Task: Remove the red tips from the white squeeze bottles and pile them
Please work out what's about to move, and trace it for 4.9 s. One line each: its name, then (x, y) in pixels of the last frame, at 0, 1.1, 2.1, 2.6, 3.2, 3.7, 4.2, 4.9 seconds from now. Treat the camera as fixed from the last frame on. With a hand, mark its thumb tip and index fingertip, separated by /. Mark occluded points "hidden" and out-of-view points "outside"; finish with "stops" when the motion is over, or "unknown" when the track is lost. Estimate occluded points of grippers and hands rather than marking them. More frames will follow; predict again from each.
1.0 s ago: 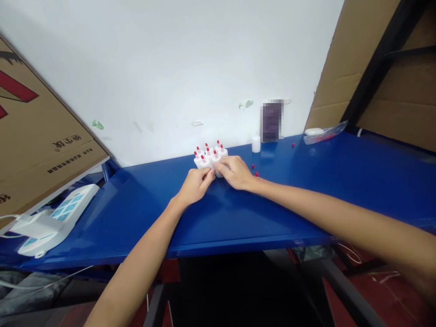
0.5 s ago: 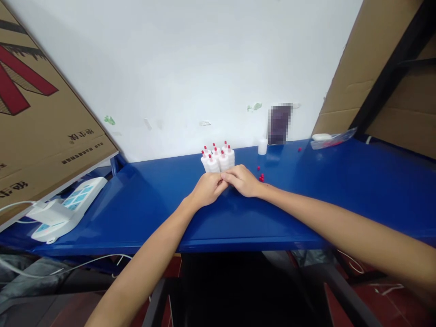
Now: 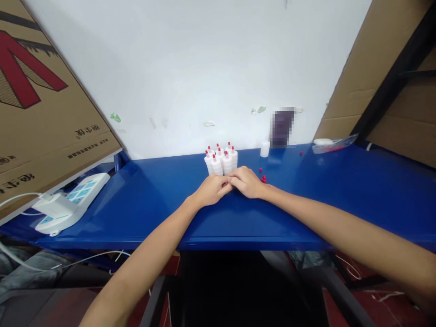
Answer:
left hand: (232, 184)/(227, 192) (230, 181)/(218, 190) (231, 177)/(221, 187) (231, 182)/(225, 187) (231, 183)/(228, 185) (234, 180)/(226, 188) (232, 178)/(226, 186) (222, 168)/(215, 182)
right hand: (228, 179)/(237, 187) (231, 169)/(232, 181) (230, 167)/(234, 185) (226, 181)/(235, 186) (229, 180)/(231, 188) (233, 171)/(237, 181) (232, 172)/(233, 179) (236, 161)/(236, 169)

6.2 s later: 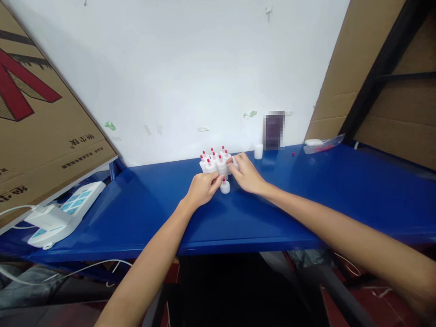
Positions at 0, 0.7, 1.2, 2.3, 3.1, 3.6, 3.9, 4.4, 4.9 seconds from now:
white squeeze bottle with red tip: (236, 164) (237, 174) (231, 171) (226, 177) (231, 169) (232, 169) (232, 169) (228, 170) (225, 178)
right hand: (229, 165)/(227, 166) (232, 162)/(232, 175) (226, 171)/(226, 172) (224, 191)/(220, 183) (227, 170)/(227, 176) (230, 167)/(234, 175) (229, 171)/(229, 172) (224, 172)/(224, 173) (220, 185)/(222, 178)

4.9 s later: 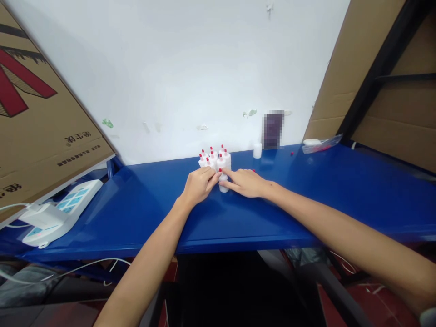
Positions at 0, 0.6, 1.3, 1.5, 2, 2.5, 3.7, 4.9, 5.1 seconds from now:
white squeeze bottle with red tip: (223, 177) (227, 178) (227, 176) (229, 178) hidden hidden hidden (233, 163) (230, 164)
left hand: (220, 174)/(211, 184) (220, 174)/(212, 184) (218, 173)/(212, 184) (218, 173)/(212, 184) (220, 174)/(213, 186) (221, 175)/(213, 186) (236, 195)/(223, 192) (216, 168)/(211, 172) (215, 168)/(215, 167)
right hand: (219, 183)/(221, 176) (223, 179)/(222, 179) (225, 177)/(222, 175) (227, 181)/(224, 180) (231, 185)/(228, 184) (233, 186)/(228, 184) (223, 194)/(234, 198) (229, 167)/(228, 160) (226, 166)/(227, 168)

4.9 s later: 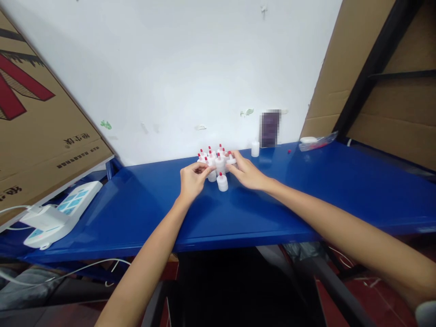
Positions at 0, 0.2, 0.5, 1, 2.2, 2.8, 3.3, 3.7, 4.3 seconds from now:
white squeeze bottle with red tip: (231, 162) (228, 163) (224, 167) hidden (226, 166) (223, 168) hidden hidden hidden
left hand: (215, 167)/(210, 171) (214, 168)/(213, 166) (213, 169)/(216, 166) (213, 169)/(214, 168) (224, 174)/(218, 176) (225, 176)/(215, 183) (222, 176)/(224, 173) (223, 177)/(226, 174) (225, 179)/(230, 175)
right hand: (227, 166)/(226, 160) (224, 165)/(225, 167) (222, 173)/(220, 167) (222, 182)/(215, 171) (231, 163)/(222, 162) (228, 167)/(218, 166) (221, 177)/(222, 176) (221, 179)/(229, 180) (225, 178)/(230, 181)

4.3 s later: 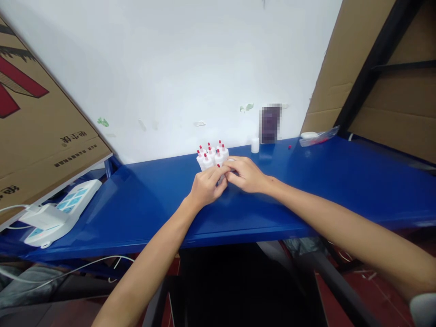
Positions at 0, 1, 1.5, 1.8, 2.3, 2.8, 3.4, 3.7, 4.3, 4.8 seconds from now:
white squeeze bottle with red tip: (222, 178) (222, 178) (222, 178) (222, 179) (218, 168) stops
white squeeze bottle with red tip: hidden (227, 159) (224, 163) (220, 165) (224, 161) hidden hidden hidden hidden hidden
white squeeze bottle: (255, 144) (255, 144) (255, 144) (255, 144) (255, 144) (255, 144) (255, 144) (255, 149) (262, 150) (262, 150)
left hand: (225, 176)/(230, 171) (198, 173)/(192, 174) (215, 168)/(216, 169) (222, 172)/(213, 184) (240, 187)/(234, 195) (230, 185)/(223, 195) (256, 184)/(243, 177) (273, 171)/(248, 165) (259, 163)/(252, 162) (260, 165)/(250, 171)
right hand: (225, 174)/(230, 178) (223, 161)/(223, 154) (220, 164)/(218, 166) (222, 163)/(217, 164) (228, 156)/(221, 158) (268, 140)/(263, 140) (256, 140)/(257, 135) (257, 144)/(257, 142) (261, 144)/(258, 143) (261, 143)/(258, 143)

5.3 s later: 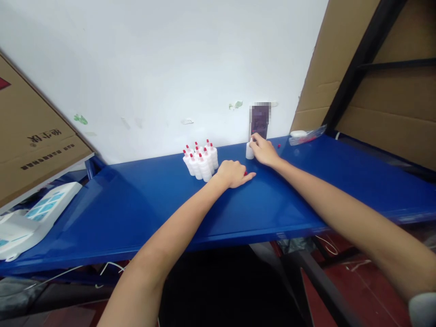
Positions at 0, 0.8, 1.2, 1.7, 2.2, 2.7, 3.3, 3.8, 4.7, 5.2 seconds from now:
white squeeze bottle: (250, 151) (240, 159) (225, 171) (225, 172) (226, 171) (228, 168) (229, 164) (227, 169) (230, 169) (225, 163)
small bunch of red tips: (246, 174) (233, 188) hidden hidden hidden hidden hidden hidden hidden hidden
left hand: (257, 174)/(240, 176) (238, 189)/(227, 195) (238, 182)/(229, 192) (235, 183)/(228, 190) (236, 187)/(228, 191) (237, 185)/(227, 190) (233, 170)/(227, 180) (231, 169)/(226, 180) (240, 184)/(227, 192) (240, 189)/(226, 196)
right hand: (251, 143)/(248, 142) (245, 152)/(241, 151) (233, 170)/(230, 171) (231, 173)/(228, 174) (229, 173)/(227, 174) (232, 171)/(229, 171) (231, 167)/(231, 166) (229, 171)/(228, 173) (230, 160)/(238, 171) (227, 165)/(226, 163)

